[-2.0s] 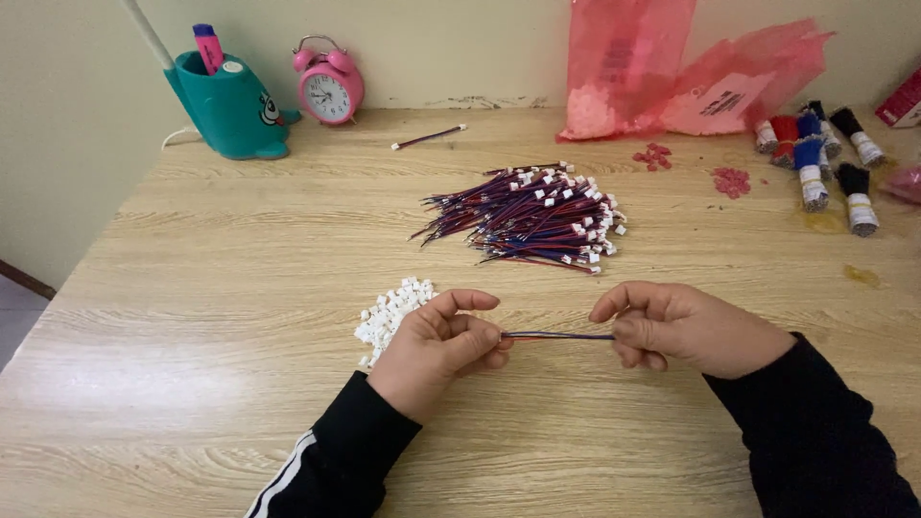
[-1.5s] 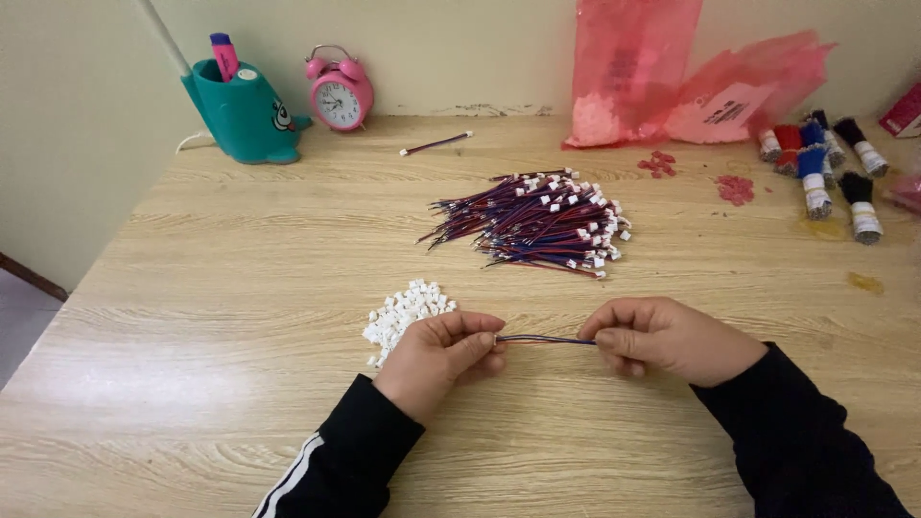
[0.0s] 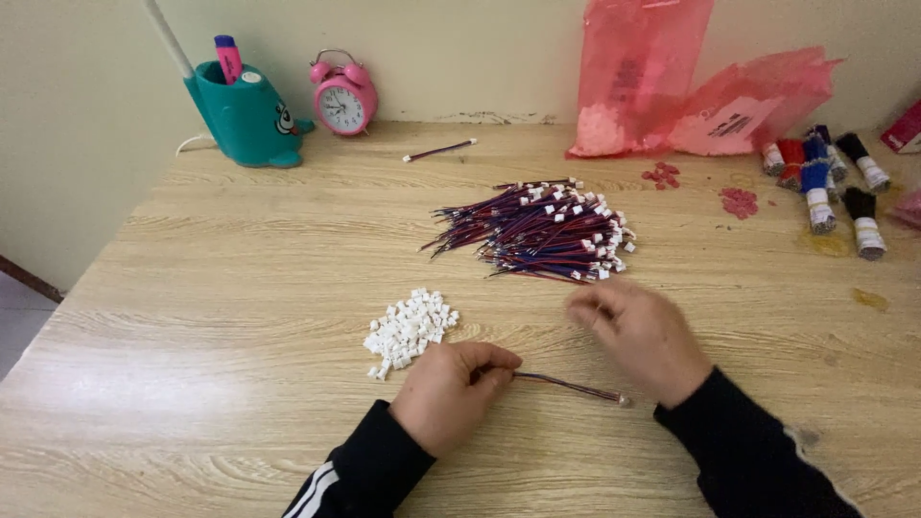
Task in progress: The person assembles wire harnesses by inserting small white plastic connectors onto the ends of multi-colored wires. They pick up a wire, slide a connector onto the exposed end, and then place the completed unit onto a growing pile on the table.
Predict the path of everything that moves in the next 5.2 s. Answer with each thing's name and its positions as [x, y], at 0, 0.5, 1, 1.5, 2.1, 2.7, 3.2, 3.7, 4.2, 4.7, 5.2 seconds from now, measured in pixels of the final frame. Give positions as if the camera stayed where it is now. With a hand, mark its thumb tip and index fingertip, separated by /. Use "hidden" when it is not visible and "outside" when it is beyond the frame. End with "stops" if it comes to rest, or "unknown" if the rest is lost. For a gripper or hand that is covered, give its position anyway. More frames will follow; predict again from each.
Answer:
multicolored wire harness with white connectors: [567, 384] [564, 407] stops
multicolored wire harness with white connector: [541, 275] [548, 279] [566, 288] [581, 327] [559, 306] [569, 323] [564, 329] [576, 331] [553, 328] [523, 347] [528, 329]
left hand: [505, 373]/[518, 367] [507, 367]/[513, 359] [527, 305]/[525, 284] [573, 334]/[574, 339] [504, 324]/[505, 335] [508, 339]/[510, 355] [519, 344]/[500, 295] [571, 335]/[570, 347] [498, 342]/[502, 354] [509, 350]/[510, 367] [496, 332]/[499, 328]
right hand: [574, 310]/[571, 310] [595, 288]/[598, 286] [614, 290]/[607, 301] [596, 319]/[578, 309] [612, 289]/[615, 309] [631, 297]/[640, 327] [610, 304]/[624, 335] [584, 324]/[601, 348] [603, 311]/[621, 341] [531, 346]/[527, 338] [538, 330]/[548, 347]

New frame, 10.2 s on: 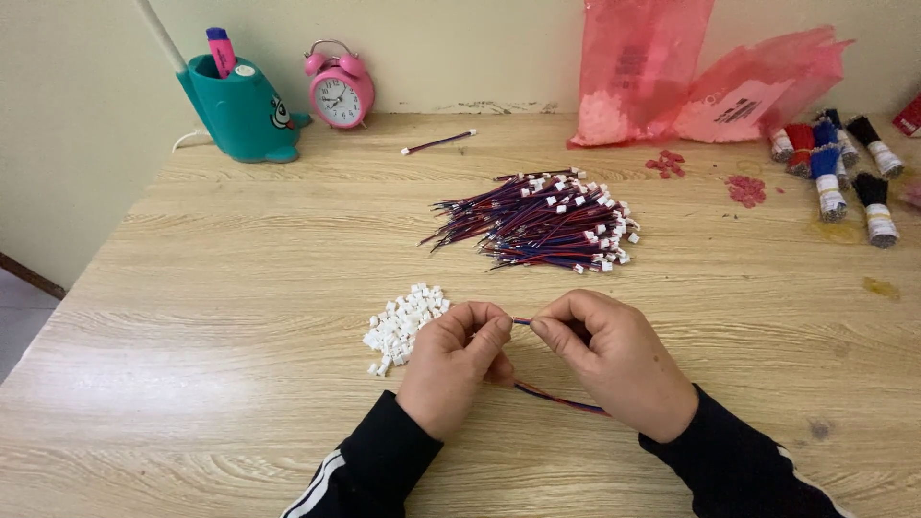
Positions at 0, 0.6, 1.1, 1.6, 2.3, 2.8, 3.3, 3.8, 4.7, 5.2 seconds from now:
multicolored wire harness with white connector: [522, 321] [524, 320] [562, 360] [562, 355] [528, 322] [529, 326] [525, 324] [529, 320] [526, 326] [528, 333]
left hand: [508, 320]/[508, 330] [507, 318]/[508, 324] [523, 326]/[525, 321] [522, 329]/[519, 319] [514, 321]/[516, 327] [510, 327]/[516, 329] [513, 323]/[515, 325] [506, 314]/[500, 301] [507, 321]/[517, 331] [515, 329]/[519, 338]
right hand: [536, 325]/[540, 334] [536, 324]/[542, 334] [534, 328]/[546, 354] [534, 323]/[545, 343] [539, 325]/[542, 336] [537, 325]/[537, 335] [530, 333]/[523, 327] [539, 322]/[534, 321] [539, 330]/[537, 331] [540, 337]/[537, 340]

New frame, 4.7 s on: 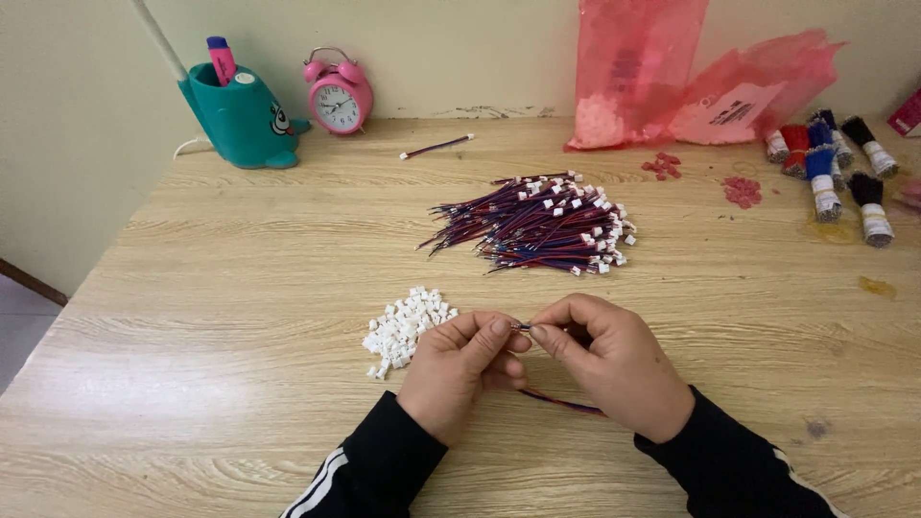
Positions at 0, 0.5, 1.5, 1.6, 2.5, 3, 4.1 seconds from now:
multicolored wire harness with white connector: [524, 328] [525, 334] [528, 328] [527, 332] [517, 346] [525, 337] [536, 330]
left hand: [505, 323]/[515, 333] [512, 331]/[517, 340] [510, 324]/[516, 327] [516, 330]/[518, 338] [507, 343]/[509, 354] [372, 362]/[371, 338] [502, 318]/[504, 303]
right hand: [536, 332]/[534, 333] [537, 339]/[534, 341] [536, 330]/[538, 342] [536, 334]/[538, 343] [526, 353]/[518, 357] [534, 342]/[532, 346] [543, 335]/[544, 344]

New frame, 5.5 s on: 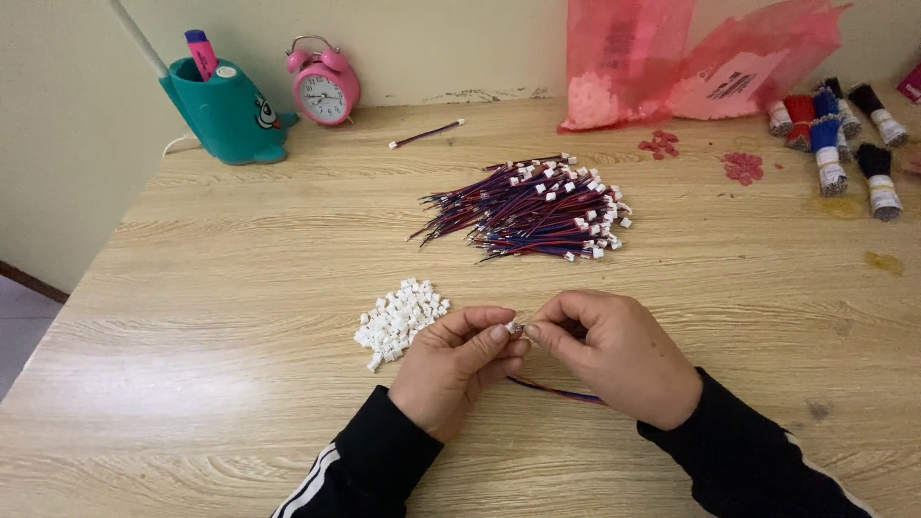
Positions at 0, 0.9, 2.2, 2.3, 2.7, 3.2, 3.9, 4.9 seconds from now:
right hand: [531, 328]/[537, 342] [535, 332]/[543, 344] [537, 338]/[548, 349] [536, 338]/[548, 350] [535, 339]/[547, 348] [537, 337]/[548, 347] [532, 341]/[544, 351] [538, 347]/[547, 351]

